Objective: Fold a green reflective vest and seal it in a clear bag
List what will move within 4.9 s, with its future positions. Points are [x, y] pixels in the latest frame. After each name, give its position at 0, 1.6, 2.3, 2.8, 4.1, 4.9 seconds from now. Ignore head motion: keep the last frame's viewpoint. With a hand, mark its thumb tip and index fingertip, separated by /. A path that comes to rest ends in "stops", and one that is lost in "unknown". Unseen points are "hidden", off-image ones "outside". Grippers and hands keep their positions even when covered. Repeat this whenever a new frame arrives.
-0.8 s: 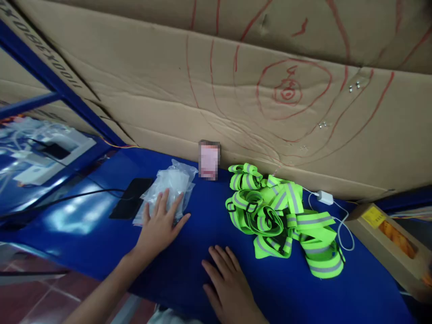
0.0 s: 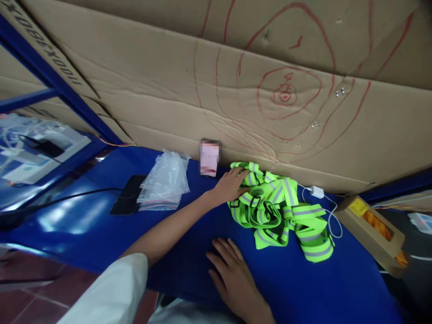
green reflective strap vest: [255, 209] [215, 307] [255, 287] [244, 300] [230, 240] [226, 235]
left hand: [248, 188]/[250, 172] [221, 304]/[227, 265] [257, 261]/[236, 202] outside/[245, 209] [225, 227]/[231, 195] [218, 197]/[229, 196]
right hand: [214, 270]/[205, 255] [229, 314]/[233, 239] unknown

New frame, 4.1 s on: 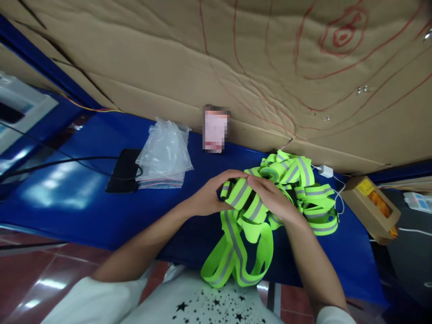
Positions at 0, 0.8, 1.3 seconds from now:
left hand: [239, 210]/[246, 176] [233, 180]/[240, 177] [242, 206]/[231, 168]
right hand: [247, 178]/[237, 185] [260, 195]/[248, 175] [260, 185]/[273, 202]

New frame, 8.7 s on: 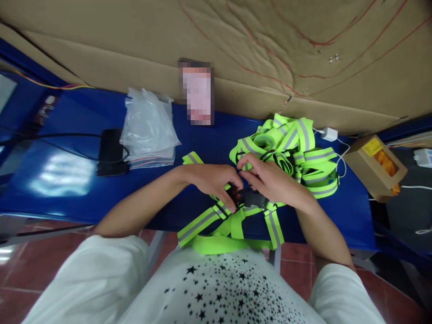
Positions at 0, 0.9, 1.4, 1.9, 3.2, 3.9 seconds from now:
green reflective strap vest: [233, 219] [252, 195] [255, 180] [261, 169] [232, 157] [256, 148]
left hand: [236, 216]/[232, 204] [267, 143]/[278, 105] [244, 113]/[276, 89] [268, 172]/[282, 91] [249, 127]/[235, 101] [285, 158]/[288, 120]
right hand: [241, 174]/[238, 170] [305, 152]/[291, 88] [317, 104]/[295, 113] [326, 114]/[314, 108] [251, 143]/[246, 102] [272, 115]/[288, 80]

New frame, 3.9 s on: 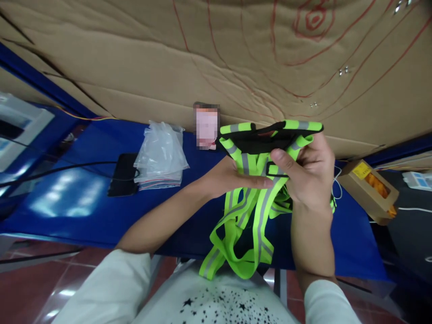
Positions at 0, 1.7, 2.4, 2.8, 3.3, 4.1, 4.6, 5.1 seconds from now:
green reflective strap vest: [257, 176] [257, 172] [245, 169] [253, 167] [245, 163] [248, 171] [246, 167] [251, 161]
left hand: [280, 184]/[281, 153] [243, 167]/[273, 174] [248, 185]/[258, 168] [246, 179]/[262, 169] [255, 169]/[267, 155] [251, 164]/[265, 162] [261, 186]/[262, 167] [264, 184]/[267, 166]
right hand: [267, 153]/[277, 132] [287, 162]/[281, 143] [257, 166]/[256, 136] [261, 160]/[270, 135] [266, 163]/[260, 144] [271, 163]/[249, 146] [253, 188]/[248, 142] [252, 171]/[256, 140]

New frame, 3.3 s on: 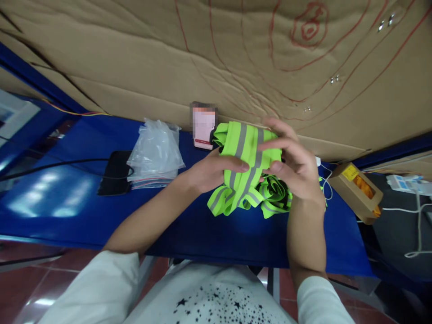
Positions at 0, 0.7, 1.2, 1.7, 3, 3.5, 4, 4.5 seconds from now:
green reflective strap vest: [243, 162] [245, 170] [243, 166] [248, 161] [240, 154] [225, 134] [240, 147] [234, 146]
left hand: [252, 168]/[264, 155] [249, 163]/[262, 162] [258, 185]/[259, 167] [260, 183]/[263, 167] [256, 191]/[261, 175] [242, 155]/[249, 136] [246, 157]/[240, 142] [251, 166]/[249, 137]
right hand: [263, 163]/[258, 144] [267, 163]/[247, 146] [250, 186]/[246, 142] [249, 171]/[254, 141] [260, 168]/[248, 152] [241, 171]/[231, 139] [249, 152]/[245, 125] [243, 162]/[244, 138]

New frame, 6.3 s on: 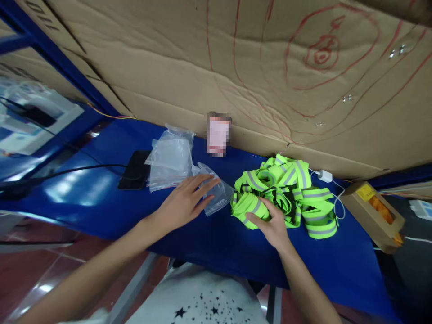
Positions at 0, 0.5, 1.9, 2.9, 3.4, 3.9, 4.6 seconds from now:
green reflective strap vest: [250, 209] [230, 238] [258, 231] [265, 215] [259, 221] [249, 226] [244, 233]
clear zip bag: [213, 189] [213, 211] [214, 209] [223, 200] [220, 207] [217, 211] [227, 242]
left hand: [212, 198]/[220, 182] [206, 229]/[217, 202] [225, 241]/[243, 202] [236, 223]/[251, 199] [240, 230]/[249, 197] [247, 244]/[247, 214] [257, 251]/[253, 225]
right hand: [247, 215]/[252, 200] [233, 248]/[227, 222] [257, 230]/[257, 219] [261, 221]/[264, 202] [253, 228]/[257, 210] [253, 218]/[253, 213] [253, 209]/[251, 220]

